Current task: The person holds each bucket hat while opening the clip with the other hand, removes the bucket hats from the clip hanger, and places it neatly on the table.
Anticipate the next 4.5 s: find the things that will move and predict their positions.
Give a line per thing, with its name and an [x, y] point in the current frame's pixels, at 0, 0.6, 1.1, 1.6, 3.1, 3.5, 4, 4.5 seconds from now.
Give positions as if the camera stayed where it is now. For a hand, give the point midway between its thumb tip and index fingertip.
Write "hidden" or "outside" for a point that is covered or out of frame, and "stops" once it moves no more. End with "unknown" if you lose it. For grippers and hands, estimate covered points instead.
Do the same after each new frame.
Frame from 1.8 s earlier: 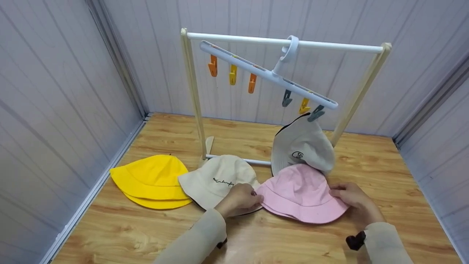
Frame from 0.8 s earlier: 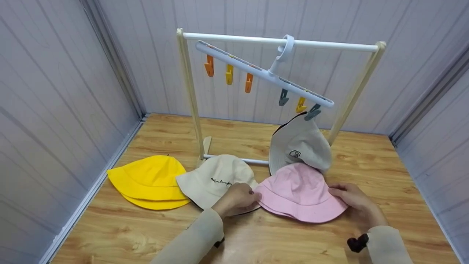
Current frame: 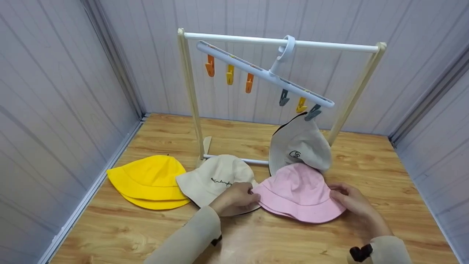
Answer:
left hand: [253, 197] [253, 181] [261, 153] [271, 133] [288, 123] stops
right hand: [326, 188] [327, 178] [331, 155] [338, 133] [333, 124] [324, 117] [318, 110] [316, 106]

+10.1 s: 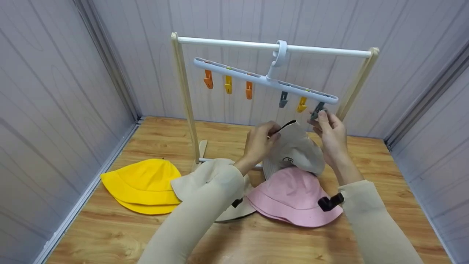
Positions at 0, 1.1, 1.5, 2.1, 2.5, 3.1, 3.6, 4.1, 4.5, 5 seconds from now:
grey bucket hat with round logo: [292, 150] [290, 149] [290, 149] [290, 149] [290, 149] [290, 149] [289, 148] [287, 144] [287, 140] [295, 136]
left hand: [277, 131] [274, 129] [273, 129] [272, 129] [271, 129] [270, 130] [268, 129] [259, 125] [254, 123] [254, 125]
right hand: [315, 109] [324, 124] [336, 138] [333, 155] [323, 161] [316, 168] [316, 166] [318, 157] [321, 148] [336, 138]

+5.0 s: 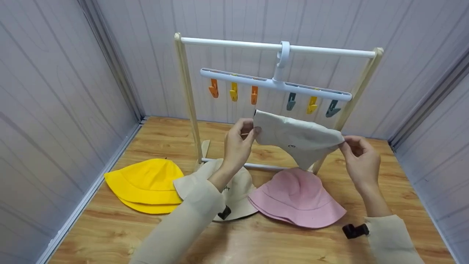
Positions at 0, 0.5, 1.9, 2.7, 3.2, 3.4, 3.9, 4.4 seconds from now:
grey bucket hat with round logo: [298, 137] [322, 158] [365, 197] [361, 201] stops
left hand: [256, 125] [277, 147] [330, 204] [333, 214] [333, 217] [331, 216] [331, 215] [328, 213]
right hand: [339, 139] [366, 146] [383, 163] [372, 173] [370, 171] [371, 170] [368, 168] [363, 162]

